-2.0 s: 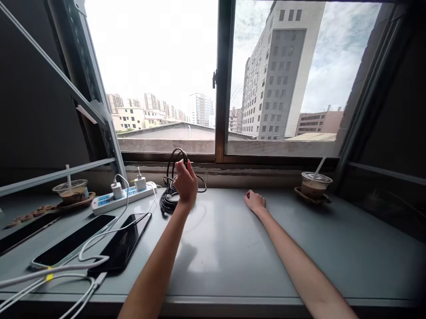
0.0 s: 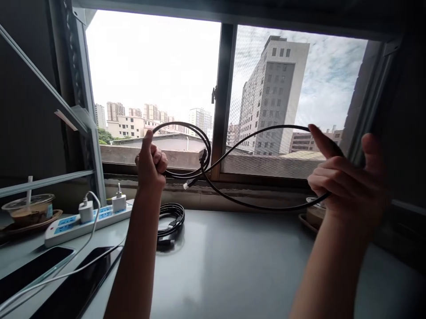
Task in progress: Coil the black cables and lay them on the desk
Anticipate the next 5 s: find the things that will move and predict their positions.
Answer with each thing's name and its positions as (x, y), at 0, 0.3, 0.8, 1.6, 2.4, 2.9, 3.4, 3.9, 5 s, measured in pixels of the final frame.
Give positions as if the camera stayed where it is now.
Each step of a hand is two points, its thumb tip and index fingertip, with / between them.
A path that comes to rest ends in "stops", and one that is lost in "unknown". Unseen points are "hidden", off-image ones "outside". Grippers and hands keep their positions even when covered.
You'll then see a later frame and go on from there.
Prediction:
black HDMI cable: (216, 164) (231, 161) (231, 181) (236, 205) (232, 227) (242, 209) (247, 214) (232, 183) (271, 162)
left hand: (152, 132)/(149, 157) (140, 139)/(136, 155) (160, 136)/(158, 164) (226, 161)/(219, 196) (237, 168)/(232, 201) (231, 159)/(226, 164) (240, 185)/(237, 174) (214, 157)/(210, 175) (259, 186)/(268, 202)
right hand: (358, 151)/(313, 147) (414, 142)/(340, 137) (303, 152)/(290, 181) (228, 184)/(231, 193) (222, 199)/(221, 201) (238, 176)/(236, 168) (240, 175)/(237, 164) (241, 164)/(245, 152) (296, 140)/(295, 137)

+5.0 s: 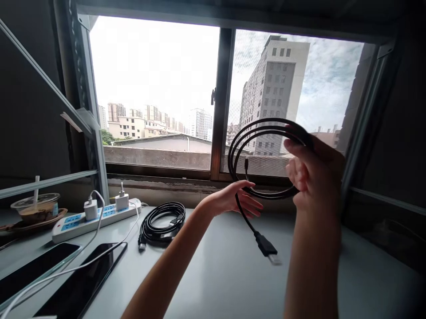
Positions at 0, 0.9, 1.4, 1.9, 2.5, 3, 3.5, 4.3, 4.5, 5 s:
black HDMI cable: (265, 161) (237, 178) (248, 176) (236, 175) (234, 170) (225, 180) (232, 186) (229, 191) (229, 193) (221, 207)
left hand: (255, 185)/(264, 200) (222, 156)/(227, 153) (234, 142)/(242, 164) (222, 143)/(206, 172) (223, 143)/(209, 177) (216, 146)/(196, 168) (224, 148)/(218, 167) (218, 180)/(216, 191) (220, 184)/(217, 194) (210, 210)/(207, 212)
right hand: (286, 142)/(286, 139) (249, 152)/(250, 137) (269, 144)/(260, 138) (255, 142)/(250, 146) (261, 144)/(252, 155) (249, 146)/(233, 146) (241, 152)/(236, 147) (237, 185)/(239, 188) (241, 193)/(242, 192) (230, 206)/(230, 206)

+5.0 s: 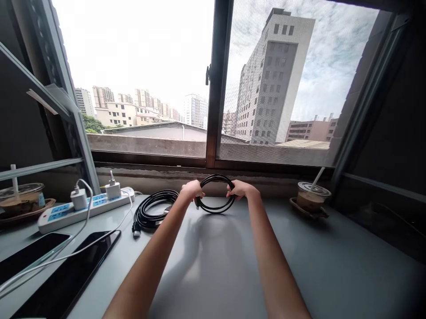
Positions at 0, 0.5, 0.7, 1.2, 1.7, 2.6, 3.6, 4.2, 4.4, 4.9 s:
black HDMI cable: (216, 194) (216, 195) (216, 202) (216, 214) stops
thick black HDMI cable: (155, 210) (155, 210) (155, 210) (155, 210) (155, 211) hidden (217, 161) (227, 143) (228, 145) (219, 148)
left hand: (205, 197)/(202, 199) (202, 199)/(200, 204) (202, 204)/(200, 208) (187, 176)/(176, 183) (190, 200)/(183, 201) unknown
right hand: (225, 193)/(225, 193) (227, 195)/(227, 192) (226, 199)/(225, 195) (227, 201)/(227, 201) (244, 179)/(240, 177) (238, 182)/(235, 178) (248, 136)/(244, 133) (316, 117)/(302, 151) (306, 127)/(303, 159) (285, 141)/(270, 142)

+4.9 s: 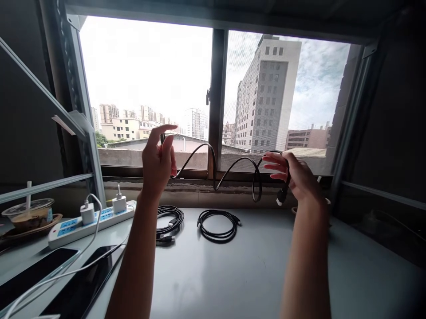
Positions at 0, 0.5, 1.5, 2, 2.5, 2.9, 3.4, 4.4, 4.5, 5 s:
thick black HDMI cable: (223, 170) (221, 189) (236, 180) (237, 179) (232, 174) (227, 152) (245, 177) (226, 170) (226, 169) (228, 175)
left hand: (173, 136)/(177, 130) (183, 137)/(179, 128) (244, 171)/(249, 166) (227, 166)/(219, 139) (220, 155)/(211, 173) (217, 154)/(209, 180) (237, 165)/(214, 181) (209, 139)/(197, 169) (209, 140)/(195, 169) (209, 145)/(196, 167)
right hand: (280, 154)/(266, 155) (242, 177)/(235, 172) (239, 150)/(242, 142) (237, 162)/(231, 149) (246, 150)/(242, 143) (247, 151)/(248, 146) (252, 153)/(255, 152) (237, 160)/(243, 168) (232, 167)/(239, 161) (242, 159)/(237, 144)

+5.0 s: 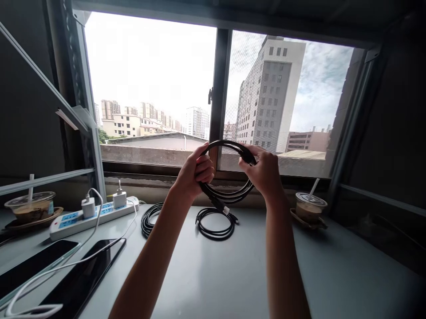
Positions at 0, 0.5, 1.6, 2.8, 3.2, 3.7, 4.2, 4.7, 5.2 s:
thick black HDMI cable: (227, 173) (229, 174) (233, 180) (225, 182) (228, 180) (238, 171) (242, 171) (227, 174) (232, 179)
left hand: (210, 143)/(196, 164) (215, 148)/(194, 162) (219, 148)/(202, 161) (225, 148)/(203, 170) (230, 151)/(213, 167) (223, 139)/(217, 158) (229, 148)/(217, 171) (213, 139)/(196, 166) (218, 146)/(213, 163)
right hand: (241, 159)/(237, 144) (240, 149)/(239, 148) (249, 158)/(249, 146) (232, 158)/(235, 168) (237, 155)/(238, 164) (250, 144)/(248, 136) (255, 147)/(245, 149) (237, 160)/(237, 138) (244, 149)/(238, 141)

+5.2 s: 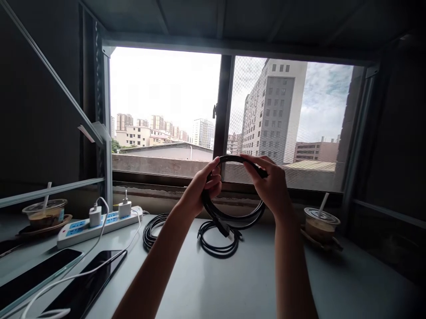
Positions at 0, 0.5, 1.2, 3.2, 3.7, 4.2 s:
thick black HDMI cable: (234, 192) (243, 176) (236, 176) (221, 238) stops
left hand: (220, 160)/(215, 176) (228, 173)/(222, 182) (220, 168)/(213, 165) (227, 232)/(229, 219) (233, 231)/(226, 214) (242, 244)/(229, 219)
right hand: (246, 163)/(240, 155) (265, 153)/(262, 144) (255, 163)/(256, 150) (233, 228)/(237, 229) (234, 222)/(237, 224) (233, 221)/(235, 223)

